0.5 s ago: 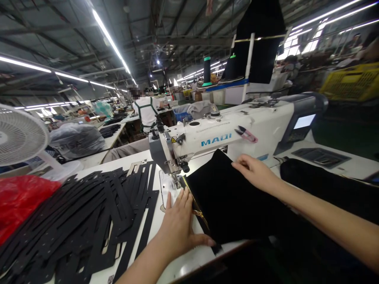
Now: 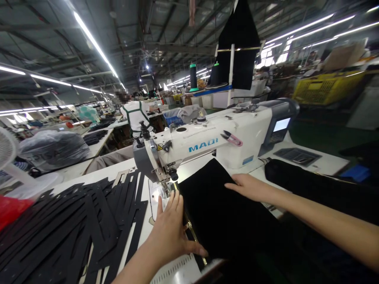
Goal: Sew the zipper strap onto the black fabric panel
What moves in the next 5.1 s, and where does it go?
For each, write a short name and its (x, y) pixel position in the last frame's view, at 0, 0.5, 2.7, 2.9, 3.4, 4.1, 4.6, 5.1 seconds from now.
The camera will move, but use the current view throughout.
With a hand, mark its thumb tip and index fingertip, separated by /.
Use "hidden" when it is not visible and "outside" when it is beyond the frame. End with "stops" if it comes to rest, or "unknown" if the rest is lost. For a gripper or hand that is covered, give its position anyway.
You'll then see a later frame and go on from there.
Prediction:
black fabric panel with gold zipper: (228, 217) (226, 215) (221, 212) (222, 212) (222, 213) (223, 214) (220, 205) (219, 201)
black slotted zipper strap: hidden hidden (163, 255) (168, 250) (172, 235) (190, 239) (181, 225) (180, 223)
left hand: (205, 259)/(183, 195) (199, 262)/(180, 194) outside/(160, 257) (148, 280)/(164, 243) (141, 228)/(157, 208) (168, 232)/(179, 220) (166, 223)/(182, 215) (163, 223)/(182, 211)
right hand: (224, 178)/(234, 184) (218, 168)/(217, 167) (205, 251)/(196, 249) (204, 254)/(194, 255) (184, 217)/(176, 202) (184, 220)/(172, 207) (181, 223)/(173, 204) (182, 219)/(174, 204)

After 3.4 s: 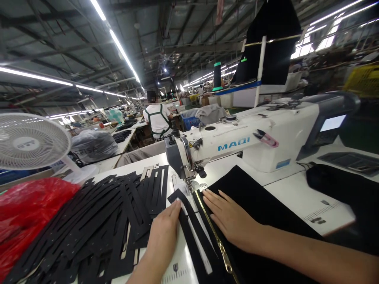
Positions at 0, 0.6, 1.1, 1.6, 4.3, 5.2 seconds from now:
black fabric panel with gold zipper: (255, 217) (255, 218) (251, 208) (250, 204) (251, 202) (241, 198)
black slotted zipper strap: (195, 233) (214, 236) (211, 222) (209, 220) (204, 207) (202, 211)
left hand: (170, 220)/(184, 203) (196, 227)/(206, 217) (195, 218)/(210, 213) (190, 218)/(210, 209) (186, 208)/(199, 194) (189, 205)/(196, 195)
right hand: (211, 215)/(201, 200) (211, 218)/(198, 204) (208, 221)/(199, 201) (209, 217)/(200, 201) (208, 210)/(200, 194) (200, 212)/(190, 193)

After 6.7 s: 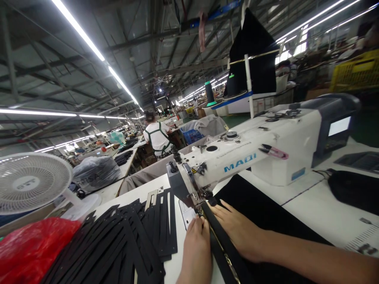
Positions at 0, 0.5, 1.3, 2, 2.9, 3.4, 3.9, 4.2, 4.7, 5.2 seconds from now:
black fabric panel with gold zipper: (261, 221) (271, 238) (259, 218) (245, 201) (243, 202) (245, 207) (239, 197) (237, 195) (236, 195) (233, 195)
black slotted zipper strap: (220, 245) (221, 252) (213, 230) (205, 212) (206, 219) (206, 219) (204, 211) (203, 212) (205, 215) (202, 213)
left hand: (201, 229)/(210, 220) (213, 268)/(223, 255) (206, 245)/(216, 237) (197, 229)/(208, 224) (217, 250)/(223, 246) (201, 252)/(212, 236) (207, 230)/(212, 224) (201, 231)/(207, 228) (204, 229)/(208, 228) (201, 221)/(204, 223)
right hand: (216, 237)/(201, 219) outside (240, 267)/(225, 269) (217, 240)/(213, 244) (208, 215)/(211, 219) (225, 241)/(214, 239) (222, 230)/(206, 226) (221, 224)/(219, 228) (217, 223)/(207, 225) (210, 218)/(205, 223)

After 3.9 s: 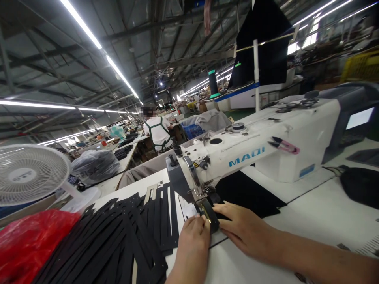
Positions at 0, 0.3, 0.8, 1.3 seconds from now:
left hand: (207, 227)/(213, 220) (201, 228)/(208, 224) (205, 227)/(208, 224) (201, 218)/(204, 220)
right hand: (223, 228)/(206, 223) (222, 221)/(220, 225) (217, 220)/(207, 221) (211, 214)/(205, 219)

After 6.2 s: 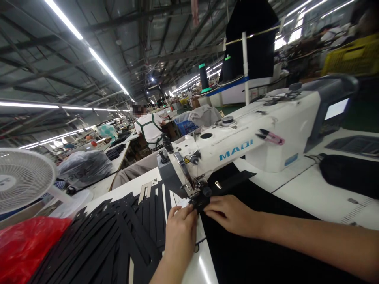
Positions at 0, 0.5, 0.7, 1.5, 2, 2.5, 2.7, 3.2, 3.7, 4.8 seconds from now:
black fabric panel with gold zipper: (261, 237) (263, 236) (260, 236) (259, 232) (267, 241) (264, 242) (263, 240) (257, 229) (241, 239) (302, 240)
black slotted zipper strap: (224, 185) (222, 187) (223, 186) (224, 185) (225, 184) (222, 184) (223, 183) (222, 181) (216, 215) (212, 220)
left hand: (192, 213)/(199, 212) (195, 214)/(200, 211) (192, 212)/(198, 209) (195, 212)/(200, 211) (197, 211)/(201, 207) (198, 206)/(199, 207) (197, 204)/(199, 207) (191, 205)/(196, 207) (245, 263)/(244, 239) (201, 230)/(203, 237)
right hand: (207, 207)/(201, 208) (207, 181)/(202, 178) (207, 188)/(206, 191) (206, 208)/(202, 210) (208, 205)/(206, 208) (208, 203)/(205, 206) (206, 202)/(204, 206) (204, 201)/(202, 198) (267, 263)/(284, 277) unknown

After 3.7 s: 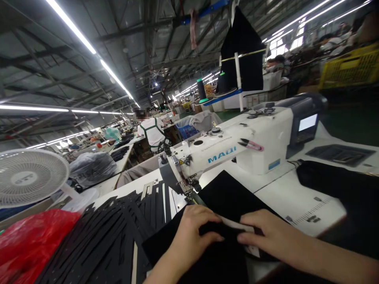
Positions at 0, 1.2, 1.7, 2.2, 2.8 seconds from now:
black fabric panel with gold zipper: (222, 225) (255, 218) (242, 209) (245, 214) (241, 212)
black slotted zipper strap: (204, 207) (197, 206) (204, 219) (204, 226) (207, 231)
left hand: (223, 243)/(223, 223) (188, 212)/(190, 217) (194, 220)/(200, 207) (196, 228)/(201, 206) (192, 231)/(194, 209)

